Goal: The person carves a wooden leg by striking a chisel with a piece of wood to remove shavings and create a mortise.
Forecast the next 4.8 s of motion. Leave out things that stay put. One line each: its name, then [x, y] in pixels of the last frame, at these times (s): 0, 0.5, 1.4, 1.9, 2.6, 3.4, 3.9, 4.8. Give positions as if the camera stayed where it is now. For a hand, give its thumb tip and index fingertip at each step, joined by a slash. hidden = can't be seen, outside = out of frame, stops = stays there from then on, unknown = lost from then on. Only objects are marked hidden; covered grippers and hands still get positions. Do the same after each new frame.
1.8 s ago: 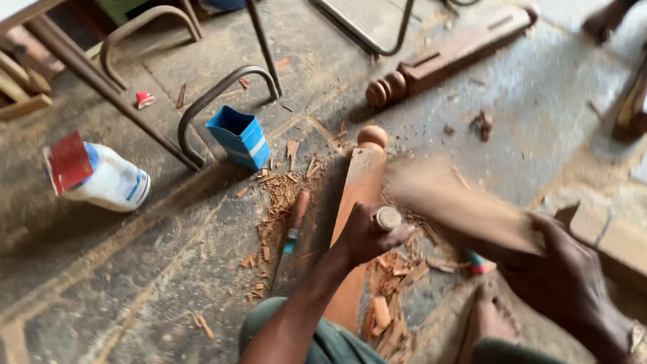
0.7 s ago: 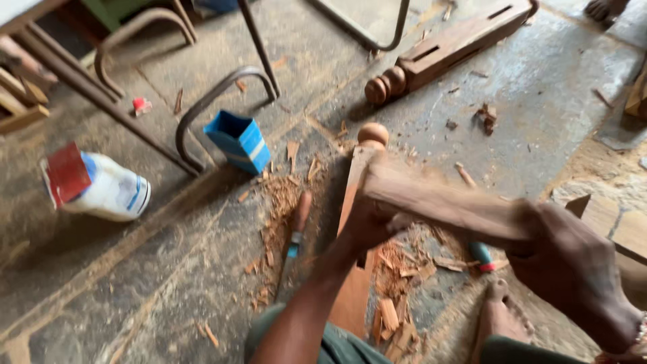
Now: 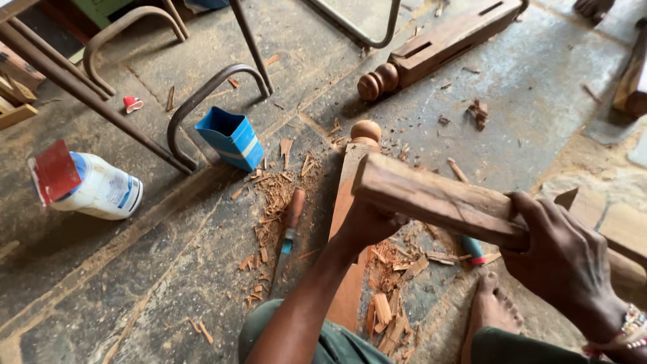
rough wooden block mallet: [447, 203] [539, 160] [459, 198] [454, 203] [540, 144] [441, 190] [505, 145] [566, 129]
wide chisel with metal-capped wooden handle: [384, 192] [385, 185] [364, 175] [385, 215] [340, 186] [354, 180] [362, 177] [381, 176]
left hand: [412, 204]/[411, 192] [406, 179]/[395, 192] [397, 176]/[390, 184] [400, 207]/[397, 207] [374, 172]/[364, 183] [401, 187]/[394, 170] [386, 178]/[381, 175] [404, 182]/[402, 184]
right hand: [507, 239]/[516, 205] [521, 236]/[536, 189] [511, 236]/[522, 185] [510, 240]/[511, 189] [517, 242]/[602, 186] [502, 222]/[494, 184] [518, 225]/[567, 169] [522, 236]/[539, 185]

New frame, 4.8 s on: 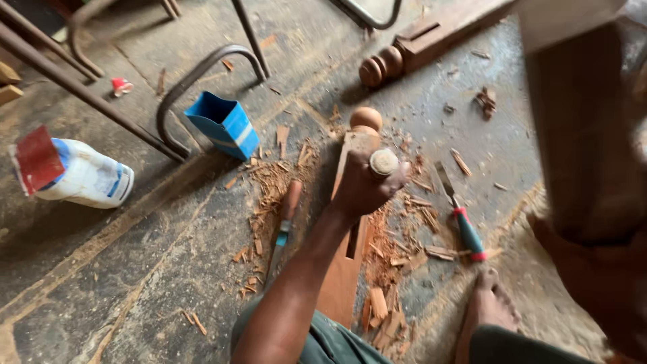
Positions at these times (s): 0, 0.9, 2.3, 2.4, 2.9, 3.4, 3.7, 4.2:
rough wooden block mallet: [581, 121] [507, 166] [611, 220] [472, 195] [611, 224] [617, 168] [465, 191] [637, 143]
wide chisel with metal-capped wooden handle: [381, 167] [379, 158] [389, 179] [389, 191] [377, 186] [386, 176] [367, 161] [351, 166]
left hand: [405, 174]/[402, 176] [399, 158]/[392, 158] [410, 182]/[398, 192] [412, 194]/[402, 197] [402, 184]/[391, 195] [405, 173]/[395, 185] [384, 164]/[380, 175] [382, 143]/[378, 154]
right hand: [526, 233]/[548, 181] [524, 234]/[544, 183] [522, 236]/[543, 190] [517, 234]/[536, 188] [526, 239]/[546, 195] [531, 238]/[551, 194] [520, 237]/[521, 193] [563, 221]/[595, 211]

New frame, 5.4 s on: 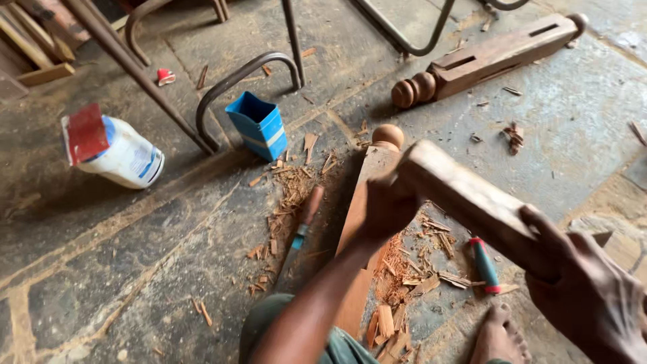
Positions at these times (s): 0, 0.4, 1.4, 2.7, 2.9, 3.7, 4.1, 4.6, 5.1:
rough wooden block mallet: [482, 209] [616, 246] [631, 187] [543, 287] [542, 287] [552, 291] [643, 271] [490, 202] [523, 260]
wide chisel with metal-capped wooden handle: hidden [404, 206] [406, 204] [261, 234] stops
narrow wooden-handled chisel with blue band: [299, 236] [299, 236] [299, 236] hidden hidden [375, 172] [402, 197] [406, 199] [389, 173]
left hand: [417, 185]/[410, 189] [420, 211]/[406, 210] [424, 203]/[417, 210] [323, 199]/[311, 193] [323, 205]/[325, 194] [404, 162]/[397, 171] [428, 187]/[412, 198] [423, 200]/[408, 207] [415, 165]/[398, 183]
right hand: [531, 262]/[549, 211] [535, 270]/[558, 222] [556, 265]/[596, 255] [529, 333]/[567, 335] [528, 333]/[567, 334] [537, 345]/[557, 344] [560, 289]/[588, 276] [549, 271]/[566, 243] [520, 322]/[538, 305]

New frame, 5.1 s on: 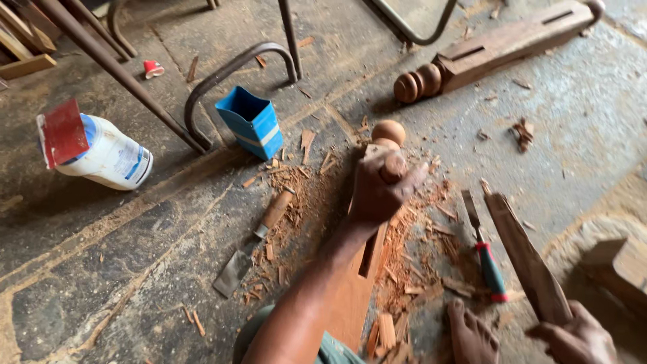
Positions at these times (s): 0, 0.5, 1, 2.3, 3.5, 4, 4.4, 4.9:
rough wooden block mallet: [528, 261] [643, 277] [563, 188] [517, 213] [537, 292] [535, 281] [539, 274] [526, 208]
narrow wooden-handled chisel with blue band: [391, 175] [406, 197] [401, 184] [397, 182] [378, 207] [396, 192] [400, 177] [397, 184]
left hand: [420, 167]/[401, 186] [434, 188]/[417, 197] [430, 180]/[414, 190] [424, 183]/[407, 193] [412, 191]/[397, 213] [411, 187]/[398, 178] [421, 168]/[413, 177] [417, 174]/[411, 183]
right hand: [524, 325]/[542, 307] [448, 317]/[449, 289] [545, 268]/[564, 240] [533, 291]/[567, 256] [451, 334]/[471, 334] [460, 339]/[482, 347] [464, 340]/[478, 337] [458, 341]/[472, 333]

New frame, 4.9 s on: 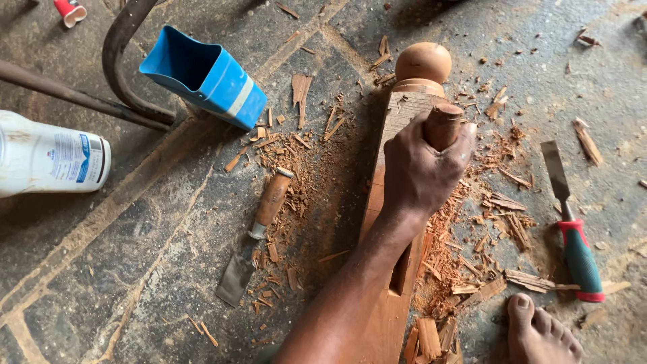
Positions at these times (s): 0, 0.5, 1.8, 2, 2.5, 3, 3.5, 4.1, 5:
rough wooden block mallet: [621, 137] [619, 44] outside [544, 144] hidden hidden hidden [560, 57] [570, 31]
narrow wooden-handled chisel with blue band: [437, 142] [442, 137] [423, 161] [425, 199] [433, 159] [436, 158] [427, 163] [438, 163] [438, 150]
left hand: [469, 125]/[459, 136] [475, 123]/[458, 135] [445, 152]/[440, 162] [469, 185]/[441, 197] [471, 151]/[451, 162] [465, 155]/[451, 162] [459, 153]/[442, 160] [468, 155]/[468, 141] [455, 145]/[449, 151]
right hand: [507, 300]/[524, 288] [518, 295]/[528, 287] [502, 310]/[508, 281] [501, 300]/[513, 283] [505, 306]/[513, 296] [507, 305]/[514, 290] [503, 313]/[506, 281] [507, 297]/[521, 280] [511, 301]/[517, 287]

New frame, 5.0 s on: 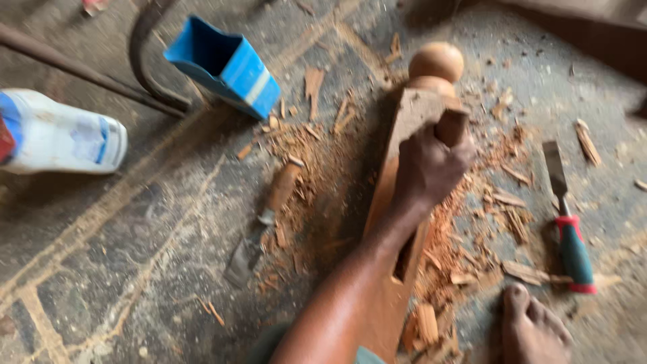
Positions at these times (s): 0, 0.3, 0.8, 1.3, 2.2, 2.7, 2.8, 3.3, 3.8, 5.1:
rough wooden block mallet: [576, 35] [503, 108] [555, 94] [511, 115] outside [535, 156] [534, 185] [505, 263] [502, 242] [542, 144]
narrow wooden-handled chisel with blue band: [443, 147] [433, 172] [433, 150] [428, 181] [425, 172] [423, 183] [434, 199] [365, 240] [394, 257] [401, 202]
left hand: [459, 142]/[453, 147] [469, 152]/[458, 155] [453, 146]/[446, 155] [463, 164]/[449, 166] [452, 153]/[442, 159] [459, 170]/[442, 177] [478, 207]/[450, 214] [420, 220]/[400, 236] [448, 252]/[424, 268] [445, 199]/[419, 211]
right hand: [506, 296]/[513, 283] [505, 300]/[511, 278] [504, 297]/[510, 287] [499, 296]/[512, 275] [502, 302]/[509, 287] [502, 297]/[512, 287] [494, 300]/[502, 287] [539, 332]/[549, 265] [529, 320]/[549, 269] [552, 271]/[598, 209]

